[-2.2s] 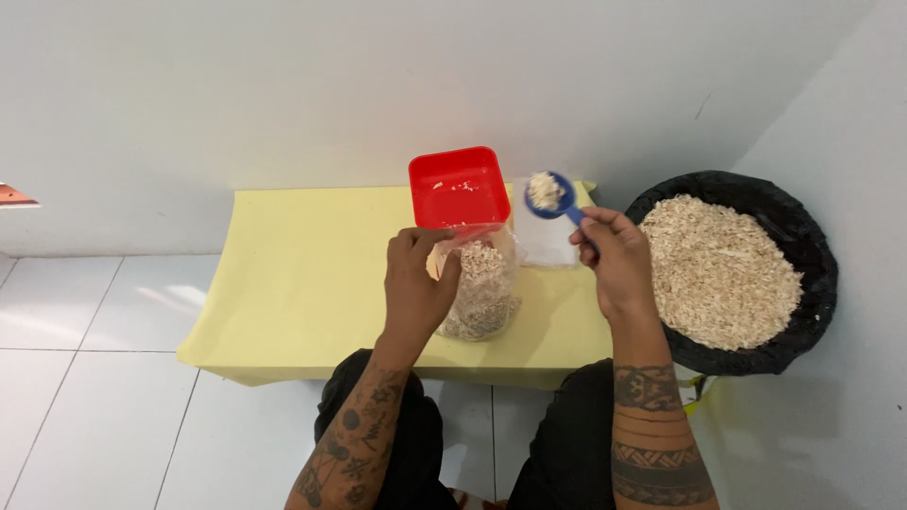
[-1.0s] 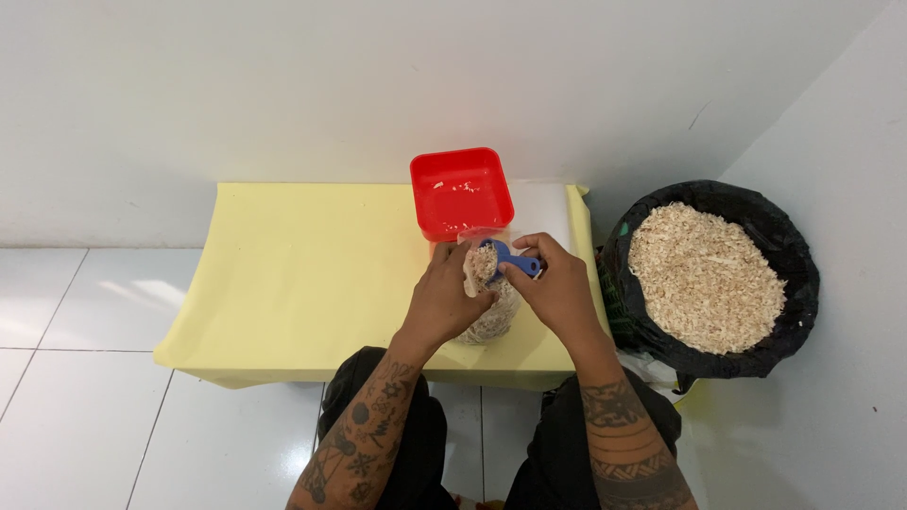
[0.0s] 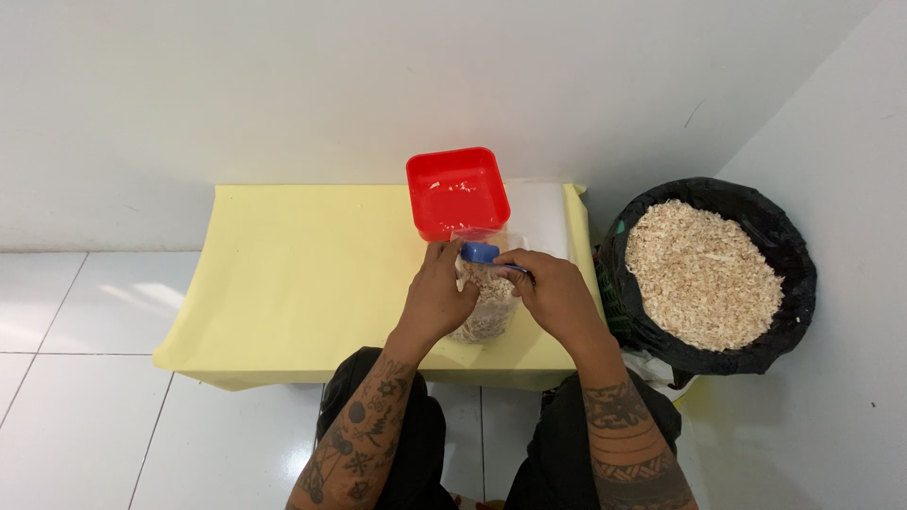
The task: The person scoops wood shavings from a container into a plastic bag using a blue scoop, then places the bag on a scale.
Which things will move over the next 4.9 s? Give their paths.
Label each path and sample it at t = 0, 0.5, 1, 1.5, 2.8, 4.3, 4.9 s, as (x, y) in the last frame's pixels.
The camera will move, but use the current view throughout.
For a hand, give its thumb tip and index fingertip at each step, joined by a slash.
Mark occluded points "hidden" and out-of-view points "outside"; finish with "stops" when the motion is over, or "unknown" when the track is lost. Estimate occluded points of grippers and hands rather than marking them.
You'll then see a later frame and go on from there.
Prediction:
blue plastic scoop: (488, 256) (489, 256) (493, 253) (494, 252) (512, 255) (548, 241) (673, 246)
left hand: (467, 288)/(457, 244) (467, 289)/(457, 242) (466, 289)/(457, 241) (467, 287)/(461, 245) (484, 261)/(472, 246) (491, 241)/(487, 230) (554, 249)/(561, 241)
right hand: (504, 268)/(495, 265) (506, 270)/(498, 263) (509, 265)/(502, 260) (508, 265)/(504, 260) (535, 252)/(531, 250) (598, 240)/(589, 238) (743, 260)/(728, 259)

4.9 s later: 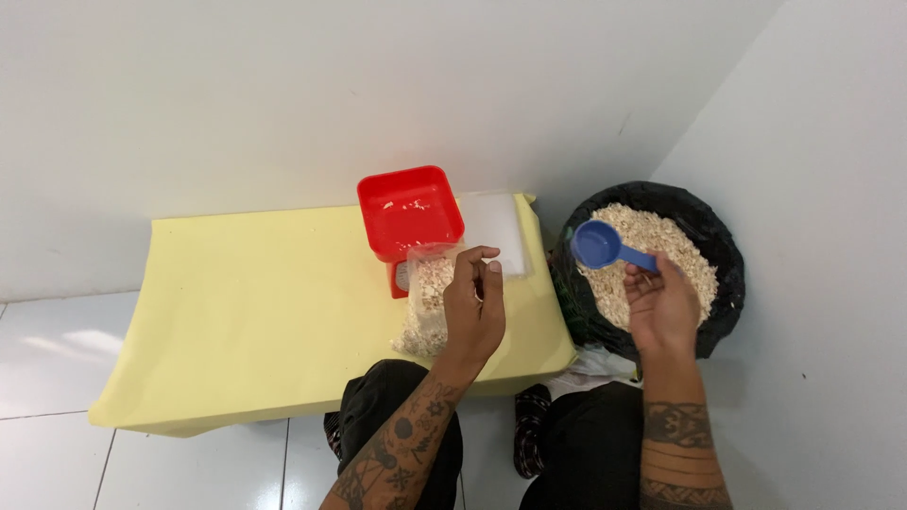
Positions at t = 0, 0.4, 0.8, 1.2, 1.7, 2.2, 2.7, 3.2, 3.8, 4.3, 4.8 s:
blue plastic scoop: (605, 248) (670, 262) (691, 286) (648, 280) (646, 283) (661, 274) (658, 271) (659, 254) (551, 233) (453, 247) (425, 266)
left hand: (490, 264)/(497, 255) (554, 292)/(556, 280) (591, 328)/(575, 296) (593, 300)/(568, 281) (583, 295)/(568, 283) (576, 288)/(572, 276) (586, 296)/(579, 281) (576, 293)/(575, 286) (434, 275)/(431, 262) (413, 294)/(409, 276) (409, 305)/(393, 263)
right hand: (666, 256)/(653, 256) (726, 279)/(711, 270) (712, 285)/(707, 279) (664, 284)/(657, 275) (667, 299)/(661, 289) (684, 300)/(681, 286) (682, 299)/(681, 282) (681, 290)/(685, 272) (579, 267)/(575, 249) (487, 265)/(484, 254) (462, 280)/(458, 272)

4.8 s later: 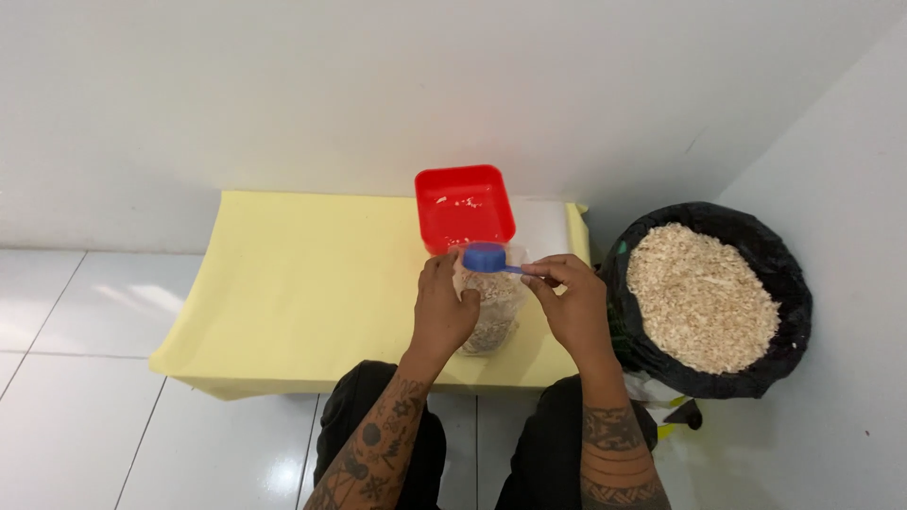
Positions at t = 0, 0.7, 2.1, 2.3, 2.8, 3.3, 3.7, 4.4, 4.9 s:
blue plastic scoop: (492, 261) (639, 260) (663, 310) stops
clear plastic bag of wood shavings: (490, 302) (483, 298) (493, 299) (488, 293) (483, 286) (511, 271) (503, 132) (463, 153) (479, 157)
left hand: (469, 297)/(456, 254) (561, 322)/(574, 300) (484, 356)/(468, 315) (474, 355)/(442, 303) (481, 349)/(452, 306) (496, 339)/(462, 285) (465, 167)/(454, 149) (419, 139)/(437, 152) (443, 156)/(437, 158)
right hand: (525, 280)/(522, 271) (691, 275)/(673, 267) (565, 316)/(572, 298) (531, 337)/(547, 304) (496, 348)/(499, 304) (511, 342)/(525, 281) (494, 217)/(516, 165) (460, 210)/(487, 181) (464, 211)/(506, 176)

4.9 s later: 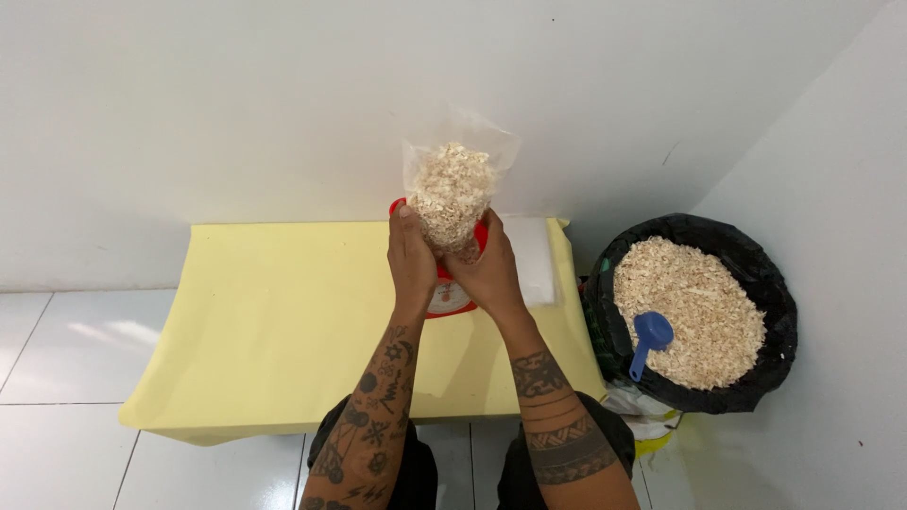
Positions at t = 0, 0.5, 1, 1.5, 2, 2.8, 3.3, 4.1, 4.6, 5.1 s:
left hand: (407, 200)/(405, 196) (401, 210)/(403, 203) (369, 206)/(375, 198) (315, 263)/(322, 266) (315, 286)/(322, 294) (337, 289)/(343, 295) (342, 298)/(363, 300) (351, 300)/(362, 295) (344, 298)/(353, 294) (343, 299)/(345, 293)
right hand: (436, 252)/(479, 209) (450, 260)/(496, 213) (466, 251)/(515, 201) (541, 250)/(546, 263) (534, 290)/(536, 302) (564, 276)/(550, 292) (570, 289)/(551, 289) (542, 292)/(535, 279) stops

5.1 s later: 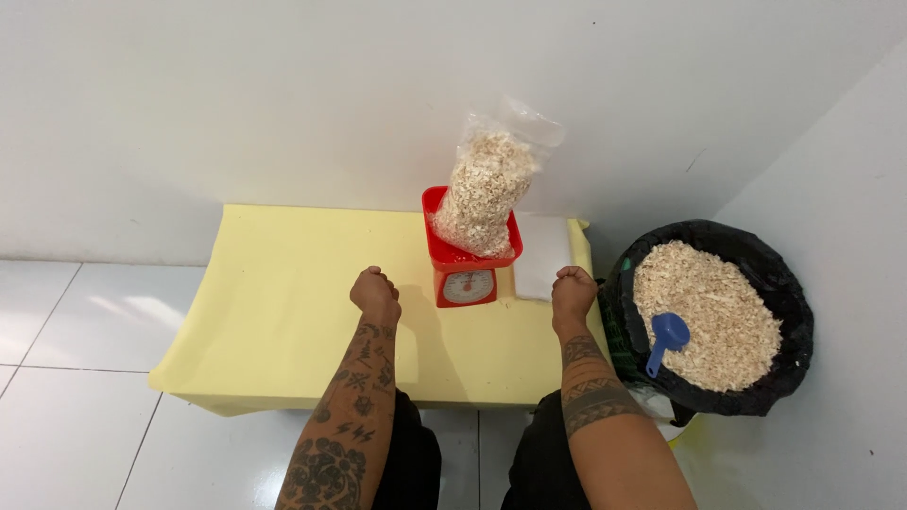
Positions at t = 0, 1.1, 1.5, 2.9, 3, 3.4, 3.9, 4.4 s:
blue plastic scoop: (667, 336) (667, 336) (667, 336) (667, 336) (667, 336) (667, 336) (651, 329) (668, 316)
clear plastic bag of wood shavings: (489, 187) (490, 172) (492, 164) (470, 304) stops
left hand: (371, 275)/(374, 270) (448, 219)/(418, 181) (448, 236)/(412, 177) (450, 350)/(430, 282) (441, 350)/(424, 282) (427, 414)/(394, 403) (543, 435)/(522, 404) (643, 327)/(607, 293)
right hand: (562, 284)/(558, 276) (476, 234)/(503, 209) (478, 232)/(495, 207) (495, 347)/(499, 312) (503, 345)/(505, 308) (534, 349)/(539, 308) (644, 353)/(653, 321) (652, 366)/(664, 343)

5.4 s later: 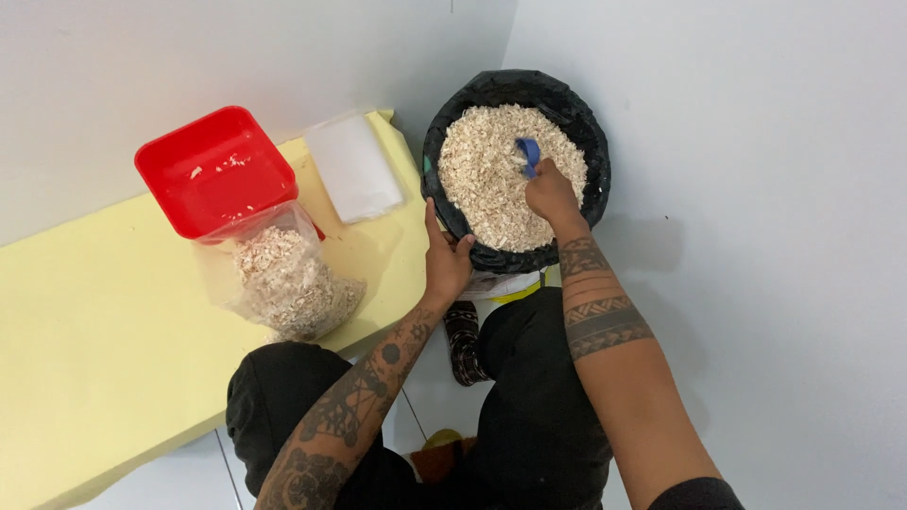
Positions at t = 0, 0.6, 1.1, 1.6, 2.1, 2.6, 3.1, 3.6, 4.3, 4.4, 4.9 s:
blue plastic scoop: (529, 157) (532, 172) (494, 144) (318, 163) (268, 234) (263, 252) (281, 265) (264, 264) (267, 257) (268, 237) (327, 191)
clear plastic bag of wood shavings: (283, 276) (283, 276) (283, 276) (283, 276) (287, 298) (279, 305) (280, 307) (280, 310) (276, 312) (273, 315) (227, 338)
left hand: (467, 236)/(426, 203) (469, 229)/(431, 195) (458, 250)/(443, 213) (215, 279)/(203, 266) (210, 298)/(210, 269) (215, 296)/(215, 263) (217, 295)/(222, 261) (217, 294)/(221, 263) (217, 289)/(215, 259) (218, 277)/(209, 246) (231, 240)/(196, 220)
right hand: (536, 181)/(538, 170) (561, 181)/(555, 176) (514, 171)/(514, 157) (341, 186)/(341, 171) (292, 239)/(282, 225) (273, 259)/(264, 252) (285, 271)/(279, 268) (274, 265)/(266, 261) (277, 251)/(273, 242) (283, 231)/(281, 220) (364, 175)/(364, 173)

